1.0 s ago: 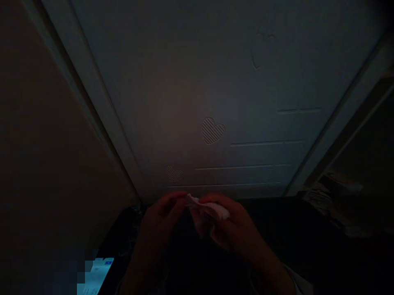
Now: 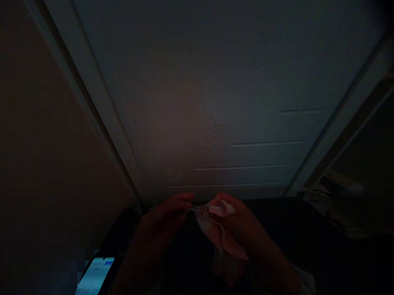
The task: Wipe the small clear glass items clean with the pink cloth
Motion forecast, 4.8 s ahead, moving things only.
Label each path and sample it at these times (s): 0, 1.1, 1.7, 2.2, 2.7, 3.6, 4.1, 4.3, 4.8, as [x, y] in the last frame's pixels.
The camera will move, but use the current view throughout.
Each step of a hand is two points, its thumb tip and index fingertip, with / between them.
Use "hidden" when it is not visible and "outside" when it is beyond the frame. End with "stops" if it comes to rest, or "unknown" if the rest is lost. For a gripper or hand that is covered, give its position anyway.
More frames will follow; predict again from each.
small clear stemmed glass: [201, 211] [198, 213] [203, 214] [203, 212] [194, 204] [195, 191] [199, 194] [201, 195] [206, 197]
pink and white striped cloth: [223, 238] [211, 222] [226, 240] [224, 239] [223, 227] [213, 217] stops
left hand: [188, 214]/[192, 208] [188, 205]/[188, 199] [189, 217]/[191, 215] [189, 212]/[190, 198] [180, 204]/[178, 199] [187, 201]/[182, 198] [198, 210]/[191, 204] [200, 210]/[194, 206] [205, 215]/[204, 202]
right hand: [202, 213]/[211, 213] [206, 223]/[192, 216] [203, 214]/[208, 214] [204, 214]/[210, 214] [213, 205]/[212, 202] [206, 199]/[205, 202] [210, 194]/[203, 199] [214, 192]/[204, 197] [216, 191]/[206, 196]

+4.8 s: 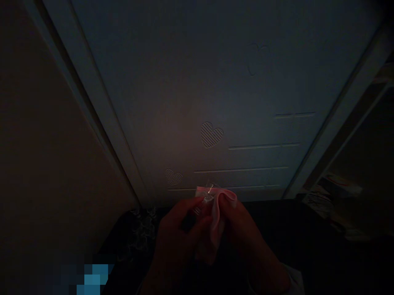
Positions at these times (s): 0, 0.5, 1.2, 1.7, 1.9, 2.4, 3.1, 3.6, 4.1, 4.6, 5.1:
small clear stemmed glass: [206, 199] [198, 227] [218, 218] [219, 230] [218, 229] [193, 209] [190, 205] [190, 204] [190, 203] [189, 206] [191, 207]
pink and white striped cloth: [215, 219] [220, 213] [206, 223] [206, 226] [206, 227] [206, 230] [198, 230] [200, 227] [199, 230] [200, 234] [202, 230]
left hand: [205, 217]/[204, 204] [207, 219]/[215, 212] [224, 235]/[217, 207] [231, 235]/[227, 218] [230, 230]/[226, 219] [197, 211]/[196, 201] [193, 202]/[188, 197] [196, 203]/[192, 198] [194, 202]/[189, 197] [195, 209]/[191, 198] [197, 212]/[192, 200]
right hand: [216, 193]/[205, 198] [215, 195]/[212, 194] [199, 223]/[207, 223] [196, 220]/[197, 227] [195, 218]/[191, 219] [193, 224]/[198, 216] [200, 218]/[198, 214] [194, 216]/[197, 211] [195, 216]/[190, 217] [196, 215]/[192, 214] [197, 215]/[198, 211]

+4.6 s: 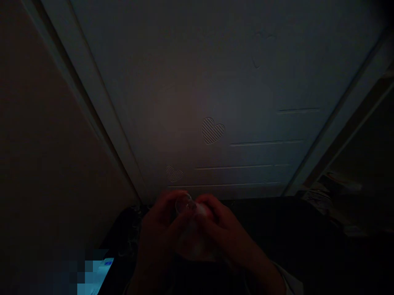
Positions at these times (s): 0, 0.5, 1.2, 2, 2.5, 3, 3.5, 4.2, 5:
small clear stemmed glass: [186, 205] [188, 206] [199, 210] [194, 207] [184, 205] [181, 204] [185, 202] [188, 204] [190, 204]
pink and white striped cloth: [196, 231] [198, 227] [193, 216] [198, 219] [196, 236] [195, 233] [194, 225] [194, 224] [196, 230]
left hand: [191, 208]/[188, 197] [193, 211]/[189, 199] [203, 217]/[199, 205] [199, 212]/[196, 201] [189, 205]/[184, 196] [180, 195]/[181, 193] [189, 201]/[184, 194] [192, 205]/[189, 194] [194, 209]/[193, 199]
right hand: [193, 213]/[189, 212] [194, 213]/[195, 209] [195, 217]/[195, 211] [193, 214]/[191, 210] [193, 223]/[189, 217] [198, 234]/[189, 224] [193, 219]/[188, 215] [194, 212]/[188, 203] [194, 216]/[188, 212]

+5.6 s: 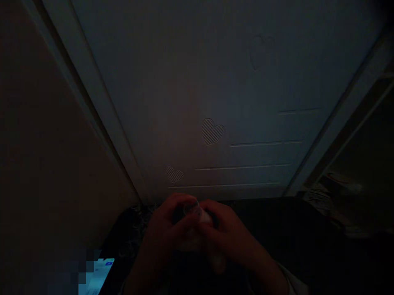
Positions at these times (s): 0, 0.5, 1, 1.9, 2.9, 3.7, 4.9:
small clear stemmed glass: [193, 209] [192, 209] [196, 210] [202, 216] [199, 220] stops
pink and white striped cloth: [201, 233] [204, 220] [201, 230] [209, 214] [192, 226] stops
left hand: [197, 213]/[196, 204] [197, 213]/[195, 202] [199, 217]/[198, 204] [213, 225]/[207, 211] [215, 231]/[208, 213] [209, 230]/[208, 213] [214, 229]/[209, 213]
right hand: [193, 221]/[189, 221] [194, 220]/[191, 219] [193, 218]/[193, 228] [199, 219]/[195, 215] [193, 225]/[190, 229] [198, 233]/[192, 226] [190, 222]/[187, 230]

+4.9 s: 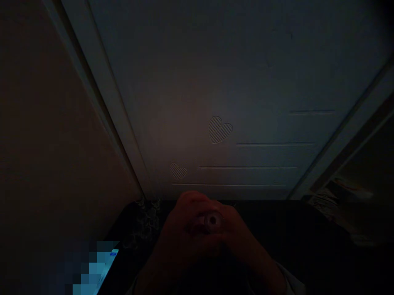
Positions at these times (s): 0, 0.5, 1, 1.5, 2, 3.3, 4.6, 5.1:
small clear stemmed glass: [211, 220] [209, 213] [203, 211] [204, 211] [205, 216] [196, 204] [196, 205] [199, 200]
pink and white striped cloth: [199, 224] [208, 240] [207, 235] [207, 231] [202, 224] [209, 236] [207, 239] [211, 222]
left hand: [229, 233]/[223, 214] [213, 219]/[209, 206] [207, 215]/[205, 206] [209, 218]/[206, 204] [213, 225]/[210, 208] [200, 205]/[197, 198] [203, 206]/[197, 197] [202, 208]/[194, 195]
right hand: [199, 222]/[196, 230] [204, 227]/[200, 217] [200, 224]/[197, 223] [202, 220]/[202, 226] [197, 226]/[195, 227] [203, 217]/[196, 220] [205, 214]/[193, 217] [210, 209]/[208, 192]

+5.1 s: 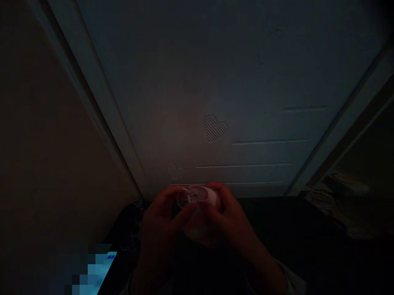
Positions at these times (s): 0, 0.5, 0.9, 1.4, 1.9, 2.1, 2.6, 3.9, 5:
small clear stemmed glass: [190, 197] [192, 208] [200, 212] [201, 212] [201, 212] [204, 215] [202, 206] [200, 208] [198, 212]
pink and white striped cloth: [203, 217] [209, 197] [212, 207] [213, 216] [214, 216] [213, 217] [218, 234] [211, 219] [229, 240]
left hand: [193, 204]/[185, 192] [199, 215]/[195, 199] [202, 221]/[201, 203] [206, 224]/[205, 205] [208, 224]/[205, 206] [210, 228]/[207, 208] [200, 216]/[195, 200] [203, 216]/[196, 204] [195, 216]/[191, 197]
right hand: [201, 205]/[201, 189] [207, 196]/[197, 187] [212, 191]/[206, 193] [211, 189]/[209, 200] [216, 184]/[212, 199] [216, 183]/[208, 203] [228, 185]/[212, 202] [211, 193]/[203, 199] [222, 224]/[218, 227]

